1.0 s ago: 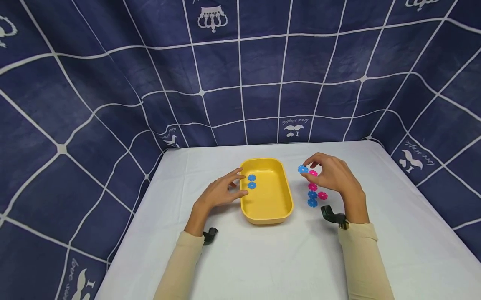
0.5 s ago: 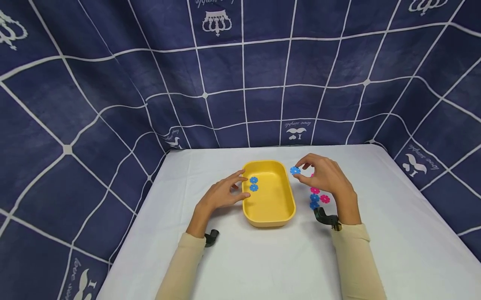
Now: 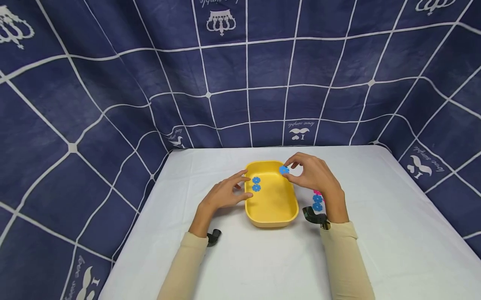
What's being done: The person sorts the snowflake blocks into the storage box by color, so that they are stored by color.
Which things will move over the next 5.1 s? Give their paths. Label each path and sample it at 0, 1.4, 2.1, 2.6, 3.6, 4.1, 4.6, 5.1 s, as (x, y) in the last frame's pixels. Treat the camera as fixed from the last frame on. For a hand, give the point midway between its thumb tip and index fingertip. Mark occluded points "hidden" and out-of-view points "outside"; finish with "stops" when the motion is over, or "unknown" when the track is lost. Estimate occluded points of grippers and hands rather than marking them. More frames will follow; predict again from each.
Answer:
blue snowflake block: (284, 170) (261, 171) (258, 176) (256, 181) (255, 189) (256, 194) stops
right hand: (283, 172) (259, 172) (258, 178) (254, 184) (253, 193) (254, 197) (253, 197) (251, 194)

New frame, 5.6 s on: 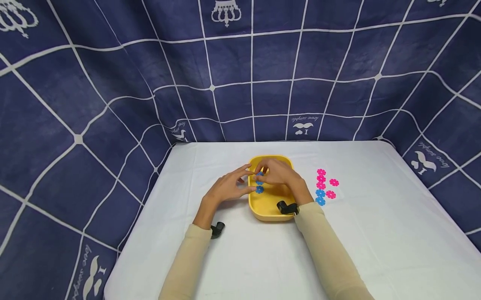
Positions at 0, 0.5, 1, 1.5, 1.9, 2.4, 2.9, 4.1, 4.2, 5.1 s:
right hand: (253, 177) (254, 169) (256, 168) (266, 167) (279, 167) (298, 165) (316, 165) (322, 186) (322, 189) (320, 194)

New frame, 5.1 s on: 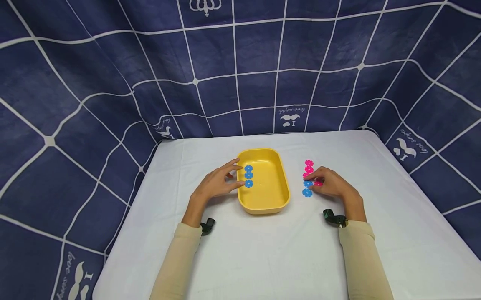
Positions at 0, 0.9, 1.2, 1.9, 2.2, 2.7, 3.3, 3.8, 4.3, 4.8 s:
blue snowflake block: (308, 183) (306, 178) (305, 172) (306, 164) (299, 164) (286, 162) (268, 163) (251, 165) (247, 169) (246, 175)
right hand: (308, 186) (307, 180) (306, 174) (305, 166) (299, 167) (286, 165) (266, 166) (251, 168) (246, 171) (244, 177)

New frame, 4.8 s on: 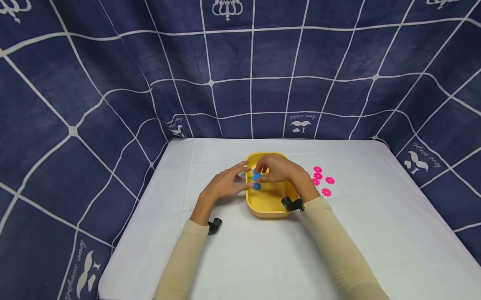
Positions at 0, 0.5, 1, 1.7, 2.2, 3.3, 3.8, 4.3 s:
blue snowflake block: (257, 177) (257, 187) (255, 192) stops
right hand: (254, 179) (253, 192) (253, 195) (254, 197) (253, 193) (253, 179) (259, 177) (275, 174)

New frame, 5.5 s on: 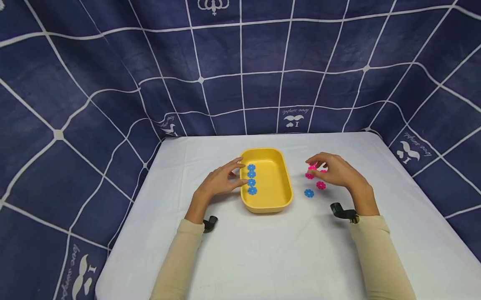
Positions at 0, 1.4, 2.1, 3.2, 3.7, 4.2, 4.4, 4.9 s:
blue snowflake block: (309, 193) (308, 194) (309, 193) (309, 186) (311, 179) (306, 179) (300, 177) (278, 177)
right hand: (308, 170) (308, 191) (308, 197) (310, 190) (312, 183) (307, 182) (301, 181) (277, 180)

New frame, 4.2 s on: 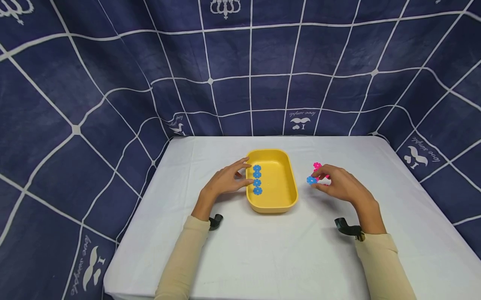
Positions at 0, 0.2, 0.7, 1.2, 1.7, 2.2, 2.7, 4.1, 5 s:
blue snowflake block: (312, 180) (306, 178) (284, 177) (259, 182) (257, 185) (256, 183) (256, 185) (256, 198) (256, 199)
right hand: (313, 184) (307, 182) (284, 180) (260, 185) (257, 189) (255, 186) (254, 191) (255, 201) (255, 197)

